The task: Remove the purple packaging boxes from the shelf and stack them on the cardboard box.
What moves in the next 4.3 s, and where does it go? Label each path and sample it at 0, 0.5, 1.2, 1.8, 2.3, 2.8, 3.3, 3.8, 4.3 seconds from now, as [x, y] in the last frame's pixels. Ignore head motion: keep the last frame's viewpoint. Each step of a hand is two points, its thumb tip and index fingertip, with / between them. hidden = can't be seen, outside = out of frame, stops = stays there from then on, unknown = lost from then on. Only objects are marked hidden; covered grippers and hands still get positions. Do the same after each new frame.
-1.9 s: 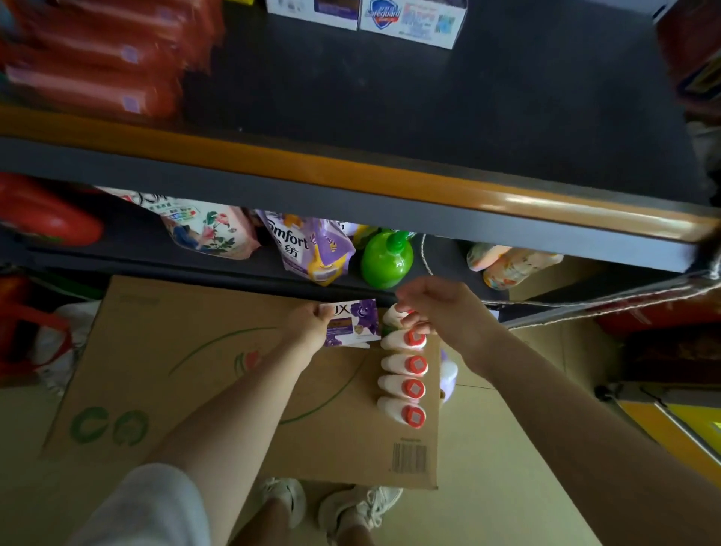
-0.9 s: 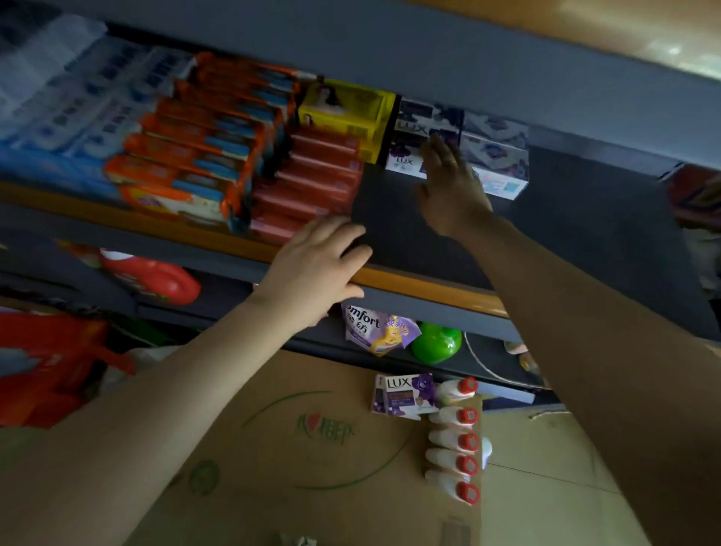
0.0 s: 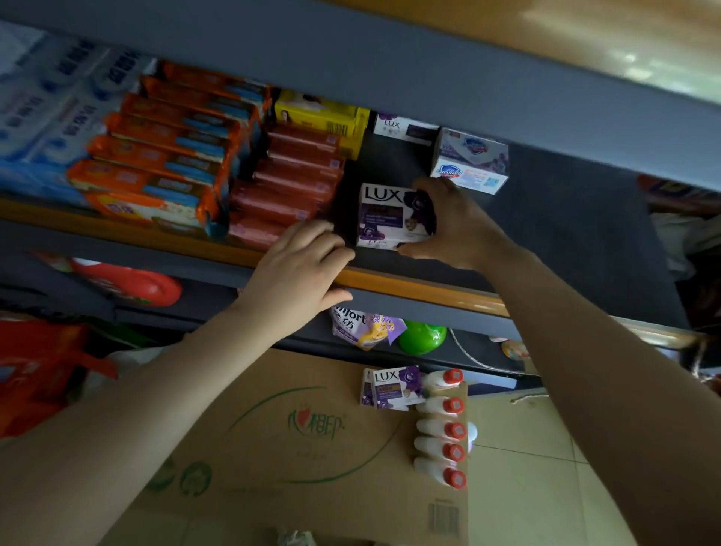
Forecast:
purple and white LUX soap box: [395, 215] [419, 284] [490, 381] [411, 391] [395, 383] [390, 382] [385, 382] [393, 389] [393, 389]
left hand: [347, 293]/[341, 252] [439, 296]/[415, 266] [480, 397]/[469, 371] [412, 386]/[398, 397] [393, 381]/[373, 364] [361, 415]/[357, 368] [374, 410]/[366, 366] [366, 378]/[375, 352] [341, 307]/[354, 247]
right hand: [402, 252]/[411, 185] [416, 344]/[459, 250] [591, 432]/[559, 375] [485, 405]/[470, 400] [429, 403]/[426, 376] [399, 395]/[392, 353] [387, 404]/[387, 358] [406, 357]/[401, 340] [441, 209]/[454, 167]

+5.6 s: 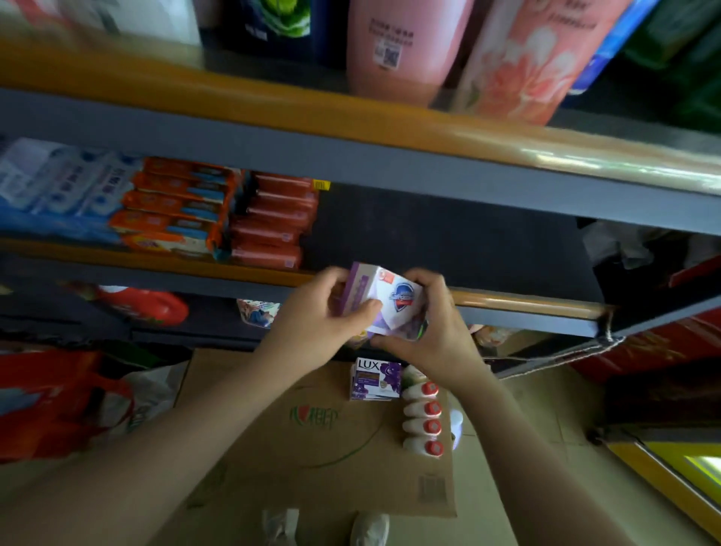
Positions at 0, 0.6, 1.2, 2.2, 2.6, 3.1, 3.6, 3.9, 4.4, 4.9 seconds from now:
lavender Safeguard soap box: [385, 302] [413, 336] [407, 385] [381, 417] stops
lavender Safeguard soap box: [420, 170] [420, 170] [420, 170] [420, 170] [420, 170] [417, 164] [415, 197] [406, 219] [400, 308] [385, 372]
left hand: [385, 302]/[371, 282] [378, 338]/[390, 317] [390, 381]/[385, 376] [361, 411]/[357, 403] [357, 318]/[358, 273] [362, 305]/[356, 273] [360, 311]/[352, 279] [361, 310]/[349, 280] [404, 289]/[384, 284] [353, 378]/[363, 343]
right hand: [368, 341]/[403, 276] [433, 362]/[452, 322] [459, 389]/[449, 398] [430, 373]/[424, 375] [437, 268]/[423, 265] [427, 192]/[429, 157] [421, 213]/[427, 184] [408, 236]/[418, 212] [392, 351]/[405, 287] [393, 395]/[410, 356]

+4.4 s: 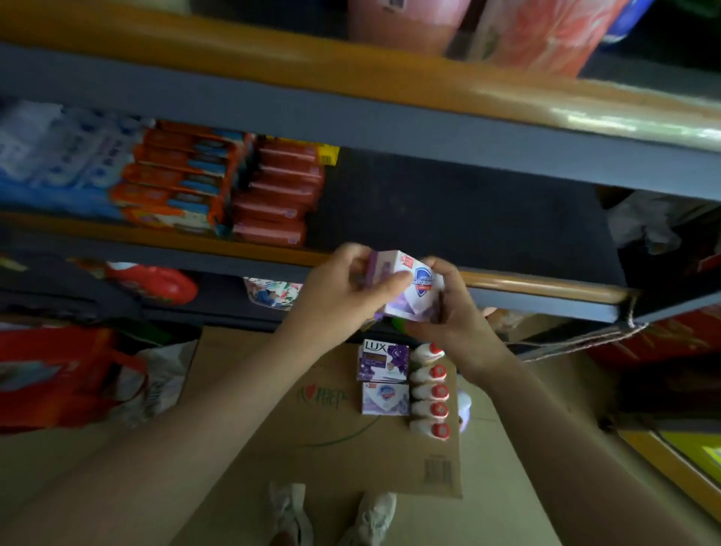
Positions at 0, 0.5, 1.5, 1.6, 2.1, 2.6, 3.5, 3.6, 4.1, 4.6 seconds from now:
lavender Safeguard soap box: [406, 286] [389, 353] [386, 405] stops
purple and white LUX soap box: [379, 140] [379, 140] [379, 140] [379, 140] [379, 140] [379, 140] [368, 139] [364, 167] [384, 193] [380, 282]
left hand: [410, 267]/[390, 261] [357, 359]/[368, 324] [374, 400]/[363, 405] [372, 396]/[365, 404] [375, 393]/[372, 378] [375, 341]/[374, 311] [330, 285]/[327, 249] [330, 287]/[327, 249] [358, 266]/[342, 196] [372, 280]/[370, 258]
right hand: [397, 332]/[412, 265] [397, 377]/[415, 337] [454, 380]/[446, 382] [453, 379]/[446, 381] [437, 376]/[432, 376] [430, 301]/[418, 298] [385, 162]/[374, 129] [376, 181]/[374, 155] [387, 234]/[405, 177] [374, 327]/[409, 258]

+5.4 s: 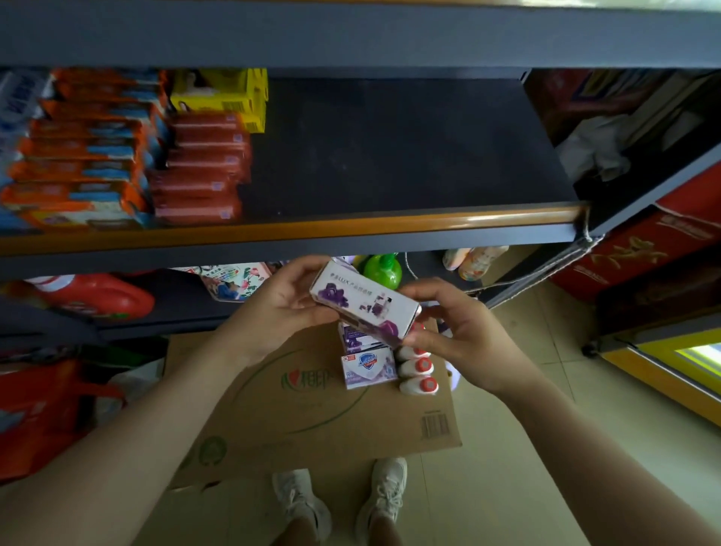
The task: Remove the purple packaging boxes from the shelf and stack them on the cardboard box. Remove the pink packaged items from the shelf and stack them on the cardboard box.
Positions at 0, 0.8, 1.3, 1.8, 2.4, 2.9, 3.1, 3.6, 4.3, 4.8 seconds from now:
purple and white LUX soap box: [365, 301] [389, 331] [379, 353] [362, 329] [367, 323] [359, 325] stops
pink wrapped soap bar: [197, 208] [197, 208] [197, 208] [197, 208] [197, 208] [197, 208] [197, 208] [213, 212] [228, 199] [186, 255]
left hand: [335, 314]/[337, 268] [375, 343]/[368, 306] [357, 367]/[355, 323] [343, 329]/[341, 345] [338, 330]/[340, 332] [299, 347]/[306, 341] [230, 315]/[240, 303] [101, 266]/[118, 239] [171, 220]/[159, 176] [156, 260]/[146, 221]
right hand: [404, 326]/[393, 294] [413, 343]/[405, 307] [390, 347]/[396, 333] [372, 363]/[366, 304] [375, 339]/[371, 296] [334, 298]/[324, 283] [259, 236]/[244, 217] [219, 213]/[216, 185] [237, 185]/[252, 183] [195, 292]/[201, 255]

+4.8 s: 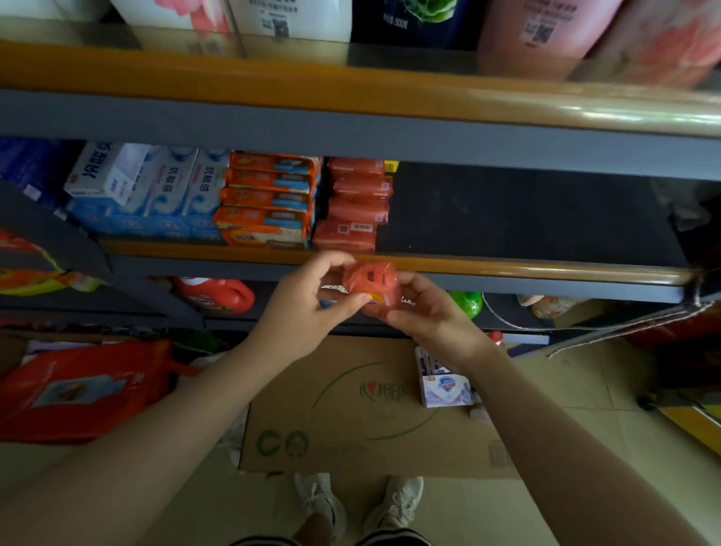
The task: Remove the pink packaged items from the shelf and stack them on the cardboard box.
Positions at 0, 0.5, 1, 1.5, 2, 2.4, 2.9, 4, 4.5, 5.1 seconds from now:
pink wrapped soap bar: [372, 286] [389, 316] [417, 343] [478, 360] [440, 379] [371, 372] [389, 362] stops
pink wrapped soap bar: [345, 235] [345, 235] [345, 235] [345, 235] [345, 235] [345, 235] [345, 235] [350, 233] [370, 288] [392, 321]
left hand: [376, 294]/[365, 261] [366, 337]/[368, 299] [400, 329]/[426, 337] [449, 343]/[453, 397] [422, 377]/[411, 374] [365, 373]/[356, 360] [374, 354]/[365, 346] [305, 293]/[309, 266] [362, 298]/[362, 255] [387, 338]/[381, 310]
right hand: [377, 317]/[375, 284] [404, 333]/[400, 292] [458, 321]/[441, 302] [499, 313]/[490, 362] [455, 355]/[457, 364] [443, 357]/[438, 363] [427, 342]/[422, 343] [354, 245]/[359, 222] [377, 272]/[358, 292] [449, 300]/[418, 306]

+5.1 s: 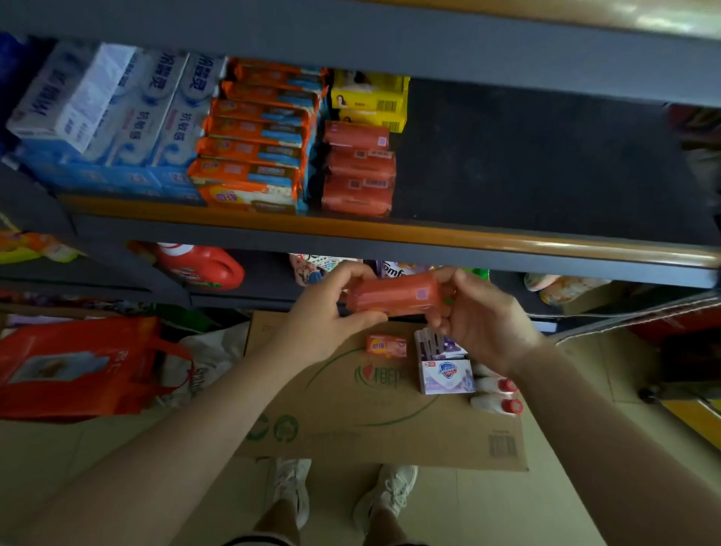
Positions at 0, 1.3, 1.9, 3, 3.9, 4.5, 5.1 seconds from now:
pink wrapped soap bar: [393, 295] [371, 371] [392, 370] [392, 370] [392, 370] [392, 370] hidden
pink wrapped soap bar: [357, 195] [357, 195] [357, 195] [379, 194] [398, 273] [389, 299] [386, 363]
left hand: [386, 316]/[381, 284] [368, 373]/[355, 359] [361, 350]/[360, 339] [297, 242]/[285, 183] [372, 261]/[372, 243] [372, 297]/[394, 311] [379, 361]/[371, 348]
right hand: [464, 270]/[424, 279] [432, 336]/[428, 335] [416, 302]/[410, 302] [384, 213]/[378, 170] [411, 239]/[392, 282] [426, 268]/[416, 271] [433, 345]/[430, 347]

